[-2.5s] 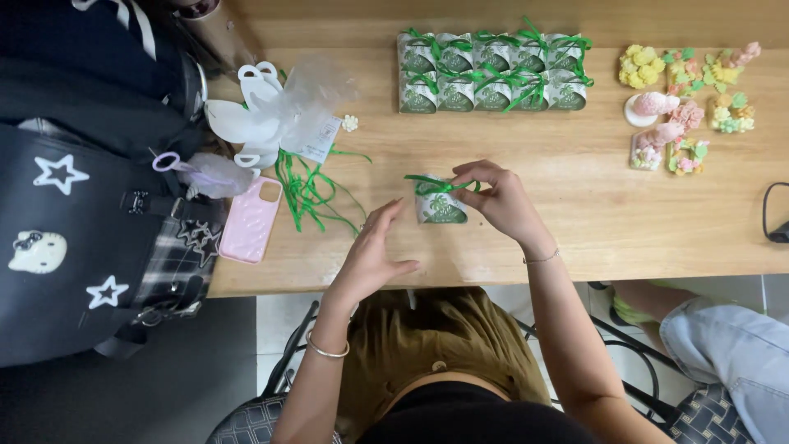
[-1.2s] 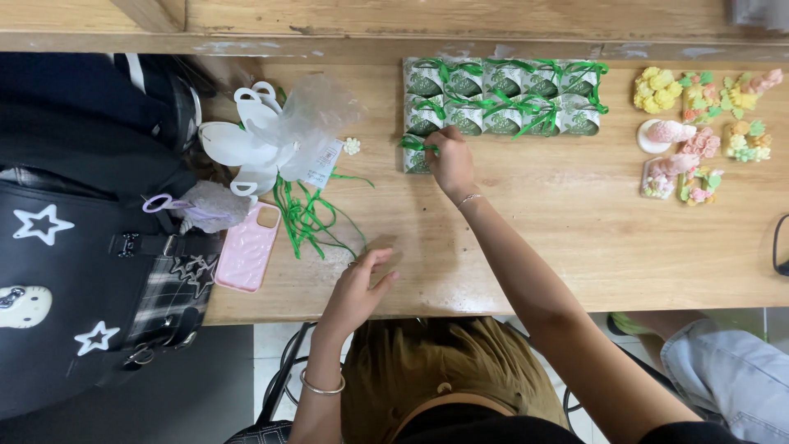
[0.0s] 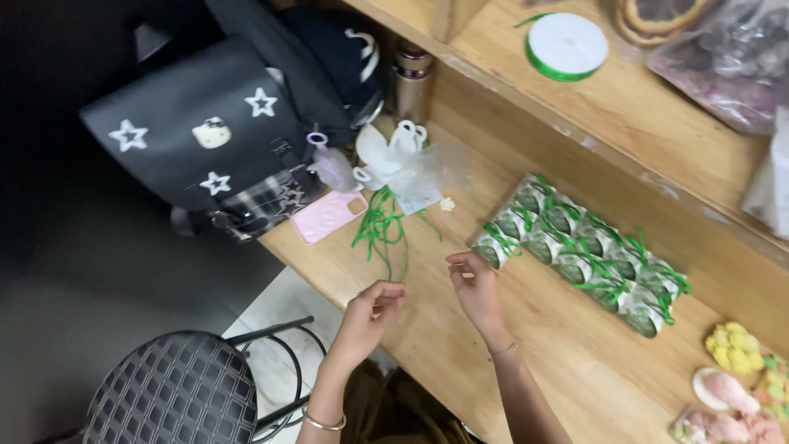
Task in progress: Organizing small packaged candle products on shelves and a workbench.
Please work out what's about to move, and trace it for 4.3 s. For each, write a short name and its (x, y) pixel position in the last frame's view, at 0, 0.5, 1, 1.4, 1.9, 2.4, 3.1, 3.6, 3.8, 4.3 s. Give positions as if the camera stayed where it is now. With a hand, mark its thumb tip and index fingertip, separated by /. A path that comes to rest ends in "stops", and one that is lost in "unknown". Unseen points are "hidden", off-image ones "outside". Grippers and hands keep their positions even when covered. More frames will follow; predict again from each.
left hand: (397, 306)/(401, 291) (209, 428)/(208, 403) outside outside outside outside unknown
right hand: (453, 267)/(450, 259) (294, 334)/(287, 331) outside outside outside outside unknown

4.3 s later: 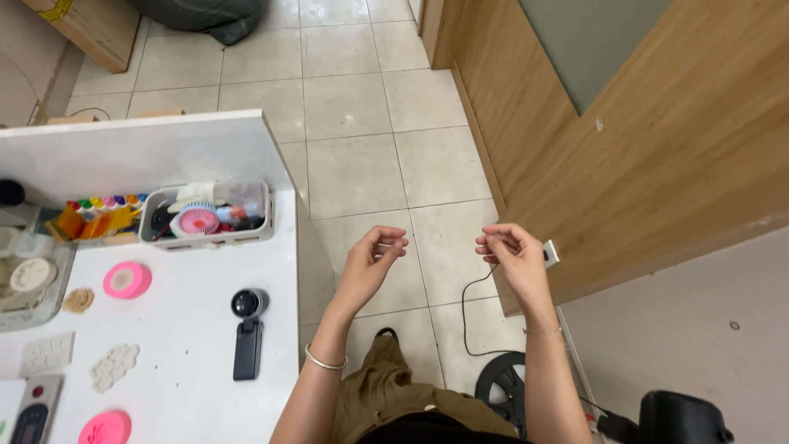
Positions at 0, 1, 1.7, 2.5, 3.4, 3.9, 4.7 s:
left hand: (399, 243)/(403, 234) outside outside outside outside outside outside
right hand: (492, 236)/(486, 230) outside outside outside outside outside outside

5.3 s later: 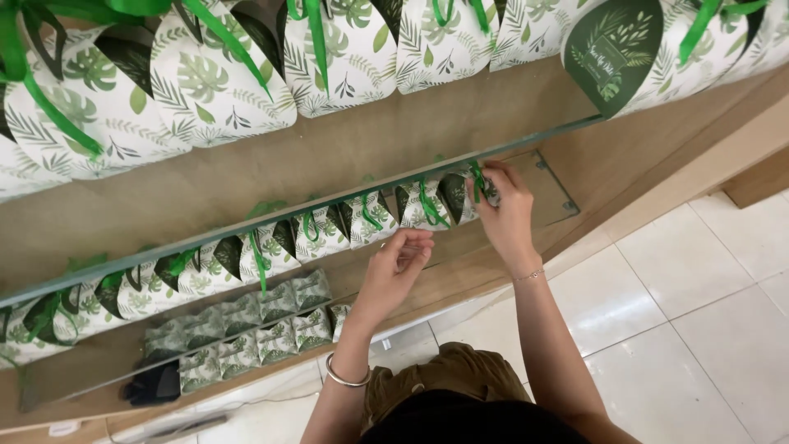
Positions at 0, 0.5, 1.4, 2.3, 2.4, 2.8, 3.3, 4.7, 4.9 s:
green and white leaf-print gift box with green ribbon: (470, 195) (496, 215) (676, 345) outside outside outside outside outside outside
left hand: (427, 252)/(428, 237) (455, 268)/(458, 251) (663, 370)/(651, 292) outside outside outside outside outside outside
right hand: (471, 182)/(481, 172) (510, 212)/(516, 195) (733, 346)/(735, 334) outside outside outside outside outside outside

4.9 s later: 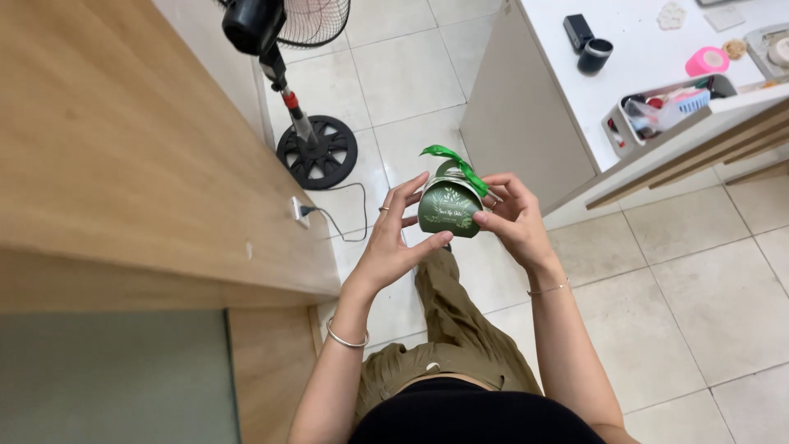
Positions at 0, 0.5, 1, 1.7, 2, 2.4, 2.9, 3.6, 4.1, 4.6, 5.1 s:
green and white leaf-print gift box with green ribbon: (450, 205) outside outside outside outside outside outside outside outside outside outside
left hand: (451, 240)/(427, 175) (477, 24)/outside outside outside outside outside outside outside outside outside outside
right hand: (476, 214)/(478, 183) outside outside outside outside outside outside outside outside outside outside

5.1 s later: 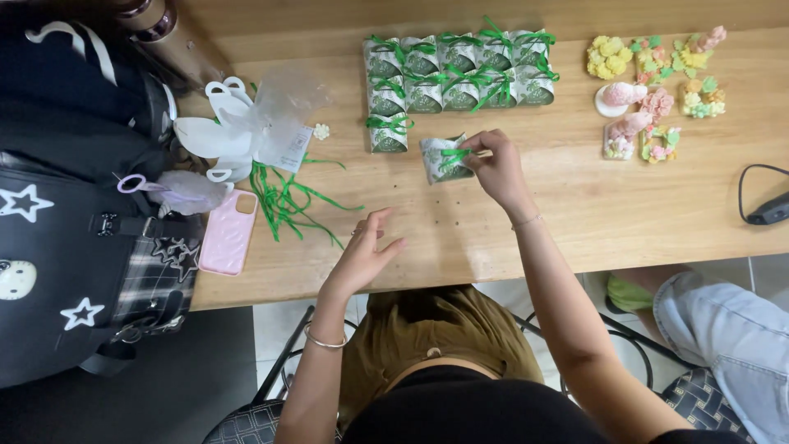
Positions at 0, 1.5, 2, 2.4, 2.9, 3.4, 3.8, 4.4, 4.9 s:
green and white leaf-print gift box with green ribbon: (448, 159) (418, 140) (411, 136) (411, 136) (411, 136) hidden hidden hidden hidden
left hand: (405, 244)/(388, 211) (410, 187)/(399, 170) (385, 219)/(379, 207) (330, 253)/(322, 240) outside outside outside outside outside
right hand: (465, 159)/(461, 149) (426, 136)/(428, 122) (443, 151)/(438, 140) (371, 199)/(361, 195) (277, 430)/(269, 433) outside outside outside outside

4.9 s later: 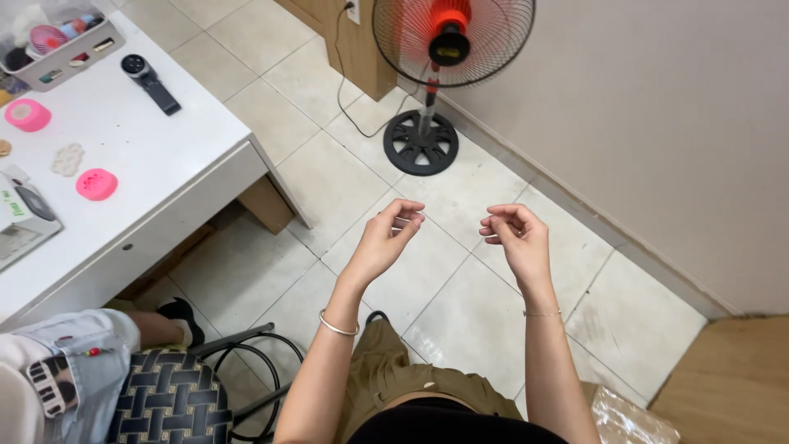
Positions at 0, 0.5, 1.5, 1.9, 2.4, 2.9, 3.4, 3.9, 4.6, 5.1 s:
left hand: (420, 223)/(421, 211) (341, 120)/(340, 109) outside outside outside outside outside outside outside outside
right hand: (496, 217)/(490, 211) (416, 93)/(410, 92) outside outside outside outside outside outside outside outside

